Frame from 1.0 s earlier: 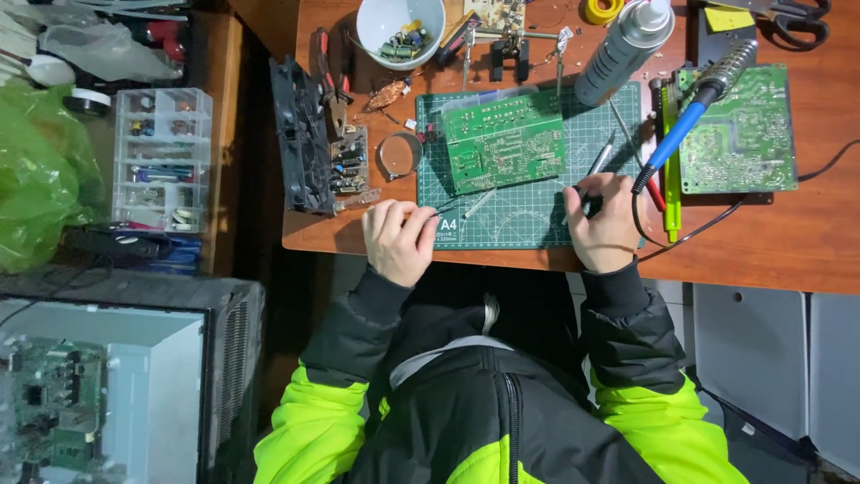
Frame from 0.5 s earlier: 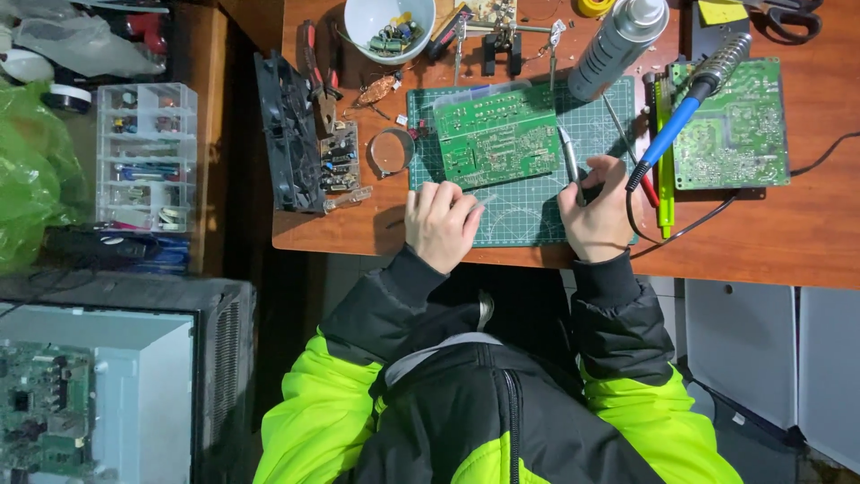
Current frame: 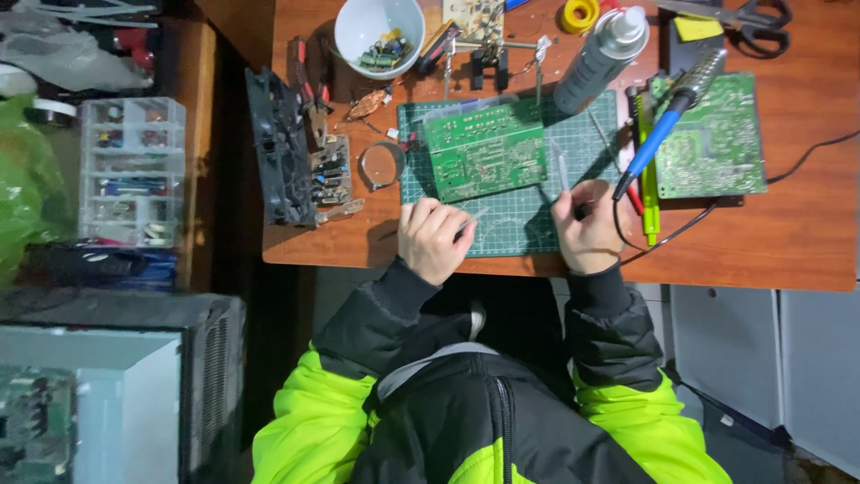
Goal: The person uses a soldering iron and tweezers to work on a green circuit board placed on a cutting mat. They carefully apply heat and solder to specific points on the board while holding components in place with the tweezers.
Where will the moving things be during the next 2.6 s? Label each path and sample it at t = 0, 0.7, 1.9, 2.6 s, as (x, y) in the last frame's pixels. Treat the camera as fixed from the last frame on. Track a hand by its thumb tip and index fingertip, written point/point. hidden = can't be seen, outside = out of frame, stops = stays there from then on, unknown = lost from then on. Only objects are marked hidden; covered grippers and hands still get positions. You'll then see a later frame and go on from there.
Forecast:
silver craft knife: (563, 173) (538, 219) (531, 251) (533, 252)
left hand: (471, 221)/(463, 222) (477, 214)/(474, 210) stops
right hand: (560, 196)/(567, 201) (523, 226)/(513, 217) (511, 234)/(509, 233) (510, 228)/(515, 234)

